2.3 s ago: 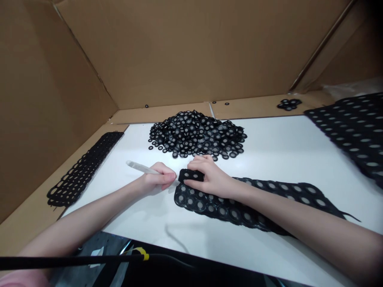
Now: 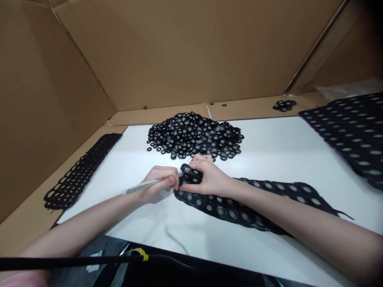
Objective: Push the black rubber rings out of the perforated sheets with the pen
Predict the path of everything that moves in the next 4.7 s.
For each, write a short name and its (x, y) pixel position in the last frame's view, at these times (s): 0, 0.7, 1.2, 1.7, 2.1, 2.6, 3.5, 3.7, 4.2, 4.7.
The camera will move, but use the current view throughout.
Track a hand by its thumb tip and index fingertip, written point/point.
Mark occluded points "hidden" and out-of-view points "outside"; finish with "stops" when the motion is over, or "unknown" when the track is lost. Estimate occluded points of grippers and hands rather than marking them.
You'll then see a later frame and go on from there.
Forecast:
white pen: (151, 184) (149, 176) (150, 180) (151, 178) (150, 175) (152, 173) (152, 175) (153, 175) (151, 171) (152, 175)
left hand: (176, 177)/(174, 192) (175, 175)/(168, 194) (179, 181)/(165, 197) (179, 180)/(165, 195) (177, 177)/(162, 193) (175, 175)/(162, 192) (179, 179)/(164, 195) (179, 180)/(164, 196) (173, 171)/(164, 188) (177, 175)/(169, 192)

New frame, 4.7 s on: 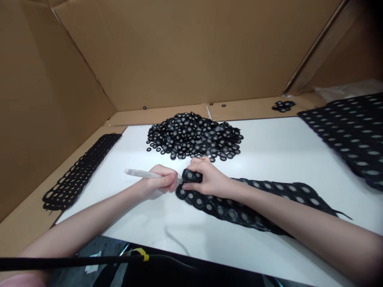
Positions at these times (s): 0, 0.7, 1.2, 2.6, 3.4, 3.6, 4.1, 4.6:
left hand: (177, 176)/(169, 193) (175, 175)/(165, 192) (170, 170)/(166, 188) (176, 183)/(161, 200) (178, 182)/(161, 199) (175, 179)/(158, 196) (177, 183)/(161, 200) (176, 184)/(158, 199)
right hand: (183, 188)/(195, 184) (182, 190)/(192, 184) (180, 198)/(192, 185) (183, 195)/(192, 190) stops

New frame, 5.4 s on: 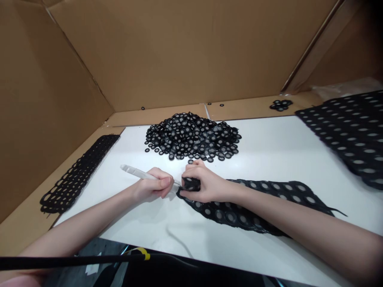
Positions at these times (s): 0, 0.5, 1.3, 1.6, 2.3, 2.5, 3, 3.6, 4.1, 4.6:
white pen: (148, 177) (149, 175) (149, 176) (149, 181) (150, 181) (146, 168) (125, 150) (129, 153) (128, 155) (128, 155)
black perforated rubber sheet with rings: (250, 205) (250, 205) (250, 205) (250, 205) (250, 206) (251, 206) (247, 205) (245, 205) (249, 206) (259, 208)
left hand: (173, 179)/(160, 198) (171, 175)/(161, 194) (171, 178)/(158, 196) (176, 186)/(160, 203) (176, 186)/(163, 203) (163, 166)/(155, 185) (131, 144)/(136, 142) (129, 146)/(135, 145) (160, 153)/(170, 159) (200, 165)/(196, 164)
right hand: (182, 194)/(188, 191) (182, 195)/(188, 191) (183, 195)/(190, 191) (183, 195)/(193, 191) (183, 195)/(192, 191) (182, 195)/(188, 191) (175, 196)/(191, 186) (178, 180)/(184, 180) (181, 173)/(186, 174) (179, 248)/(186, 256)

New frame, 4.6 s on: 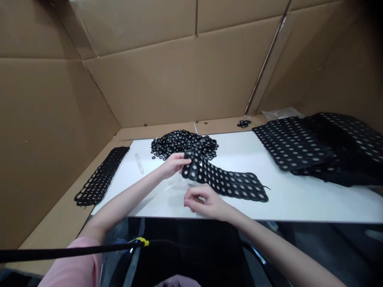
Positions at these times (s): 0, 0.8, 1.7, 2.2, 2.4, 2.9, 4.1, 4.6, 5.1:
black perforated rubber sheet with rings: (223, 182) (193, 173) stops
left hand: (193, 163)/(191, 163) (181, 194)/(184, 193) (206, 148)/(205, 145) (207, 152)/(205, 149) (207, 152)/(205, 151) (208, 153)/(204, 153) (207, 145)/(205, 148) (204, 146)/(201, 150) (203, 145)/(200, 147)
right hand: (185, 202)/(188, 208) (203, 145)/(202, 146) (207, 146)/(206, 148) (207, 149)/(206, 149) (207, 149)/(207, 152) (208, 150)/(210, 153) (204, 149)/(207, 157) (201, 153)/(208, 159) (201, 151)/(210, 159)

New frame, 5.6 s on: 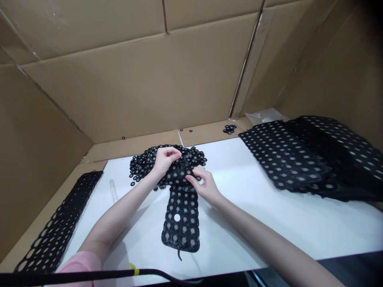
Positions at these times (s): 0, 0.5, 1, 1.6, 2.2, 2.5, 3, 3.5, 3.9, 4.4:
small black rubber ring: (181, 156) (173, 147) hidden hidden hidden hidden hidden hidden hidden hidden
left hand: (182, 155)/(181, 157) (171, 144)/(172, 146) (176, 149)/(180, 148) (190, 172)/(191, 164) (188, 171)/(188, 168) (189, 170)/(189, 169) (190, 169)/(189, 168) (187, 169)/(189, 167) (189, 168)/(191, 164) (187, 166)/(187, 168)
right hand: (188, 174)/(200, 183) (188, 177)/(192, 180) (194, 170)/(198, 174) (192, 170)/(194, 172) (190, 172)/(193, 175) (190, 172)/(196, 176) (191, 171)/(198, 176) (191, 171)/(195, 175) (190, 173)/(194, 176) (188, 174)/(194, 178)

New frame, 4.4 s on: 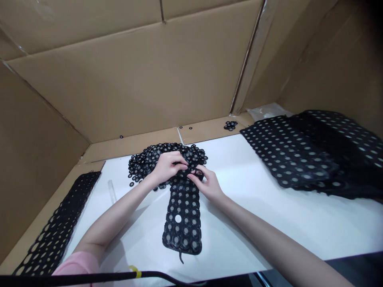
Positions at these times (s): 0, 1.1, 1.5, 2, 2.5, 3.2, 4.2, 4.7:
small black rubber ring: (188, 167) (172, 145) hidden hidden hidden hidden hidden hidden
small black rubber ring: hidden hidden hidden hidden hidden (184, 172) (180, 163) (171, 141)
left hand: (187, 165)/(188, 167) (172, 146)/(173, 146) (178, 152)/(181, 151) (187, 175)/(187, 168) (185, 174)/(185, 173) (185, 172)/(185, 171) (180, 163)/(178, 164) (171, 140)/(170, 141)
right hand: (189, 173)/(194, 177) (189, 173)/(192, 168) (191, 170)/(190, 164) (192, 168)/(190, 166) (185, 178)/(187, 170) stops

